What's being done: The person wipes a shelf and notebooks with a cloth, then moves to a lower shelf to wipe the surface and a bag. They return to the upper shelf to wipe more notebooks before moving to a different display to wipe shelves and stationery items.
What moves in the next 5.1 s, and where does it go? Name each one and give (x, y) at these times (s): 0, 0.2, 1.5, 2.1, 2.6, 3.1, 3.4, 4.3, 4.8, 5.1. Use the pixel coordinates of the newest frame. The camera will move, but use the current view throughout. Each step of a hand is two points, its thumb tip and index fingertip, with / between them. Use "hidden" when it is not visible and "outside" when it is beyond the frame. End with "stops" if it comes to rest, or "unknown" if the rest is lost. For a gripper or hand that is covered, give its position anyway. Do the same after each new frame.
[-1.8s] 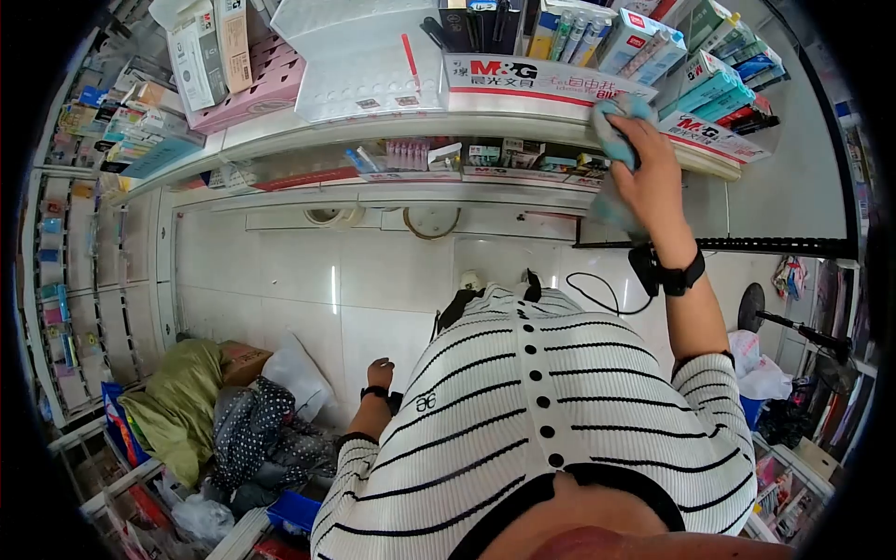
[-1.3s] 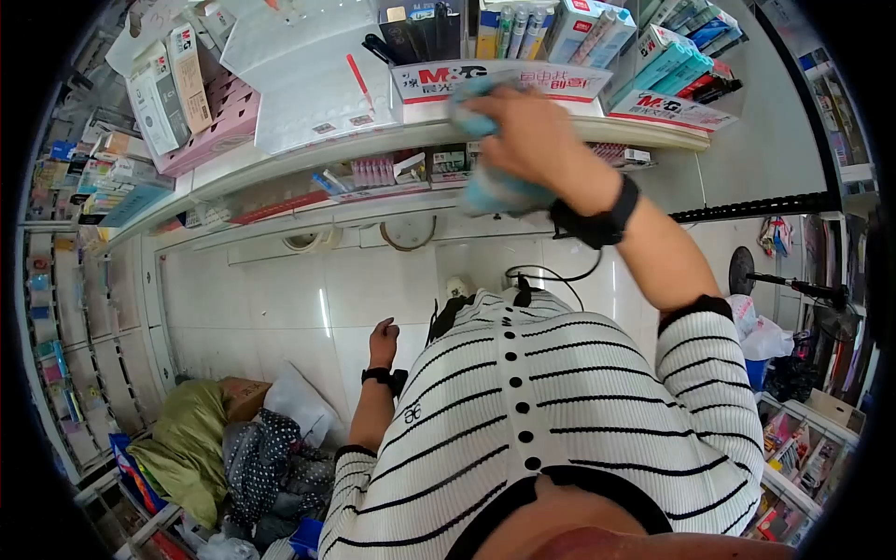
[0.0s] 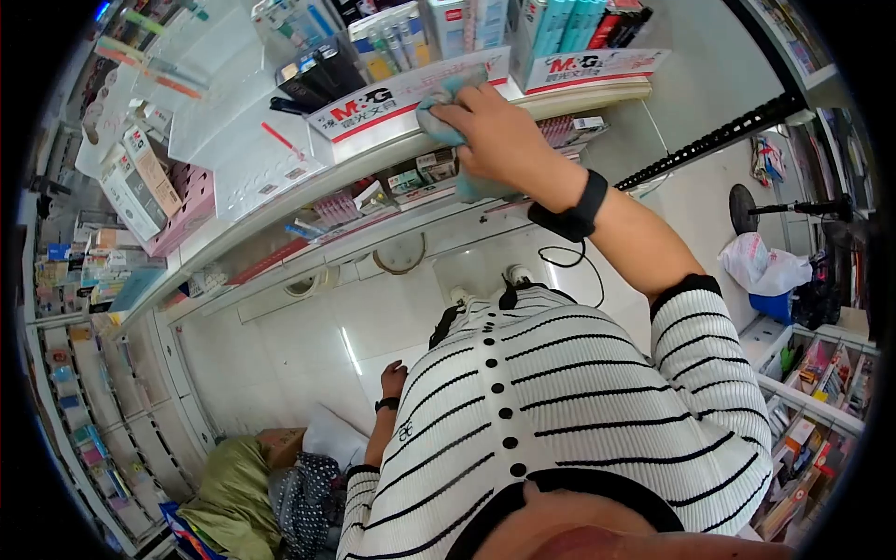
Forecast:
blue and gray striped cloth: (451, 129) (557, 127) (529, 136) (638, 112) (631, 111) (610, 114) (573, 121) (575, 142) (635, 98) (638, 107)
left hand: (404, 365)/(401, 359) (406, 365)/(403, 358) (413, 340)/(409, 333) (416, 352)/(411, 344) (419, 342)/(413, 335) (415, 343)/(409, 335) (415, 344)/(409, 337) (413, 349)/(408, 342) (412, 346)/(408, 339) (419, 344)/(412, 337)
right hand: (470, 145)/(440, 114) (583, 142)/(572, 98) (529, 115)/(531, 78) (649, 87)/(650, 62) (635, 82)/(638, 62) (613, 84)/(617, 62) (574, 92)/(579, 66) (583, 134)/(580, 92) (647, 88)/(654, 65) (647, 85)/(651, 63)

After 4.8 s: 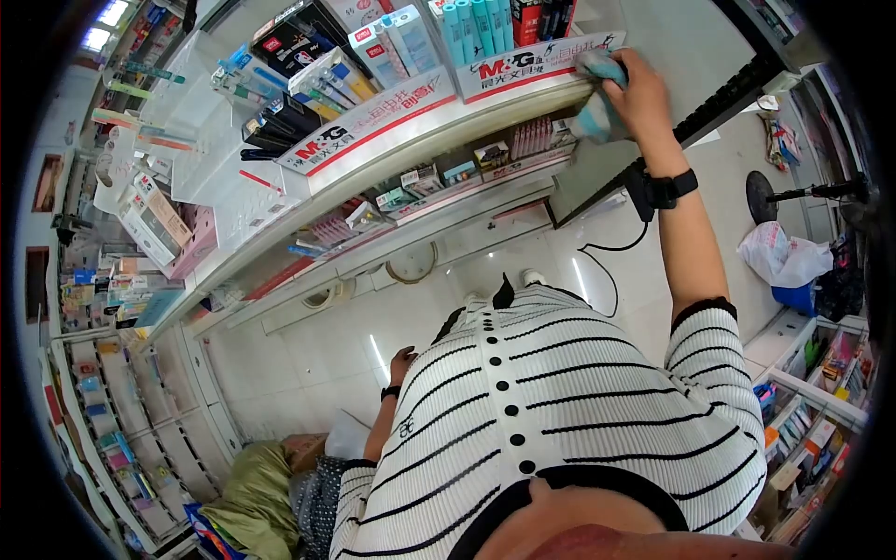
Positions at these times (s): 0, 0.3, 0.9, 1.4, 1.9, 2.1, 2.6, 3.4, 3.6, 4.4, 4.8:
blue and gray striped cloth: (596, 92) (598, 102) (550, 112) (497, 134) (408, 169) (362, 186) (353, 190) (391, 156) (351, 178) (389, 165) (429, 156)
left hand: (417, 354)/(413, 347) (422, 352)/(417, 345) (423, 357)/(418, 350) (424, 359)/(420, 352) (427, 367)/(423, 360) (429, 374)/(425, 367) (416, 372)/(414, 365) (432, 380)/(428, 375) (429, 375)/(425, 368) (421, 373)/(418, 367) (415, 362)/(412, 354)
right hand: (609, 79)/(612, 52) (604, 76)/(606, 51) (546, 84)/(551, 60) (485, 109)/(494, 85) (393, 152)/(396, 130) (348, 174)/(353, 156) (346, 177)/(338, 158) (391, 151)/(380, 133) (353, 171)/(345, 156) (395, 161)/(371, 134) (452, 164)/(432, 131)

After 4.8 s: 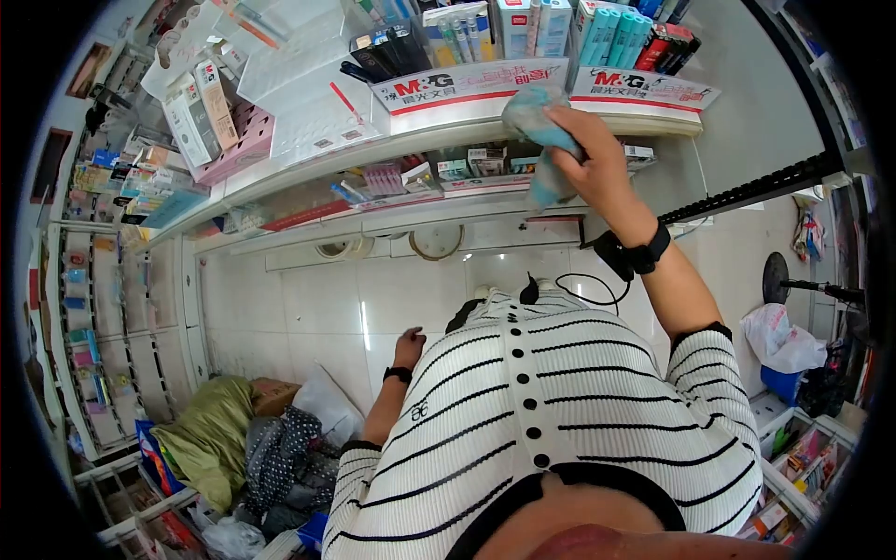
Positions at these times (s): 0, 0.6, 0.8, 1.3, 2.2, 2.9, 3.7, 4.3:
blue and gray striped cloth: (539, 134) (583, 165) (580, 178) (494, 210) (309, 130) (270, 127) (293, 119) (259, 141)
left hand: (423, 336)/(420, 327) (521, 219)/(526, 192) (559, 212)/(559, 177) (494, 226)/(459, 196) (320, 127)/(306, 91) (287, 153)/(286, 113) (304, 140)/(305, 103) (286, 174)/(280, 137)
right hand: (556, 149)/(551, 112) (622, 138)/(597, 116) (598, 150)/(579, 127) (625, 118)/(563, 123) (375, 149)/(345, 125) (377, 137)/(352, 121) (386, 138)/(351, 121) (384, 138)/(351, 120)

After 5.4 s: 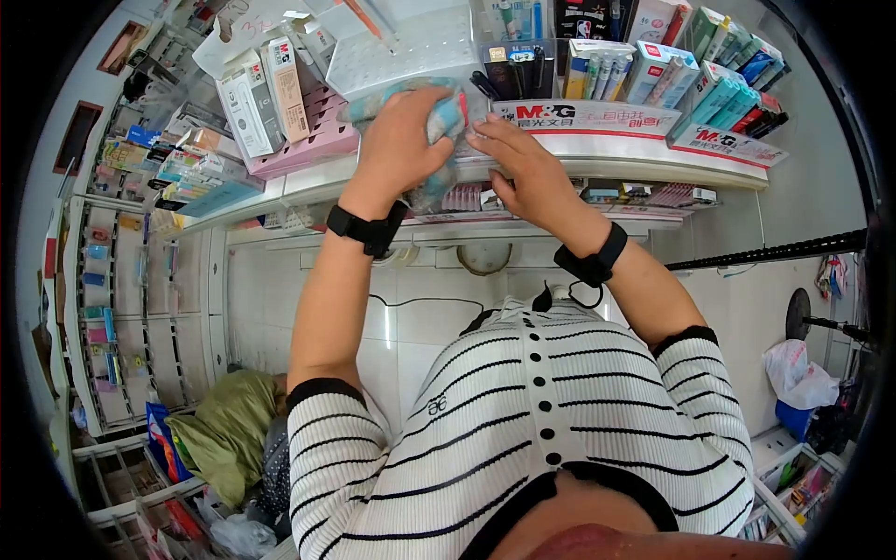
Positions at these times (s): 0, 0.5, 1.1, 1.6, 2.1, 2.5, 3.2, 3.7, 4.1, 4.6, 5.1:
blue and gray striped cloth: (431, 123) (394, 123) (451, 114) (391, 123) (381, 134) (376, 131) (394, 150) (390, 140) (383, 148) (408, 45) (348, 64)
thin red pen: (463, 109) (463, 109) (592, 140) (625, 173) (535, 116) (485, 110) (482, 122) stops
orange and gray pens: (364, 20) (364, 20) (364, 20) (364, 20) (364, 20) (364, 20) (364, 20) (364, 21) outside (687, 183) (698, 200)
left hand: (444, 136)/(446, 92) (414, 143)/(408, 103) (471, 134)/(466, 91) (410, 136)/(401, 101) (396, 147)/(380, 111) (396, 148)/(380, 113) (396, 146)/(381, 108) (408, 147)/(394, 110) (378, 135)/(356, 102) (454, 26)/outside (367, 48)/(364, 18)
right hand: (502, 171)/(472, 138) (482, 140)/(474, 112) (599, 134)/(602, 132) (638, 169)/(638, 165) (555, 117)/(548, 108) (489, 107)/(492, 100) (465, 81)/(458, 48) (348, 3)/outside outside (699, 175)/(694, 160) (705, 198)/(703, 184)

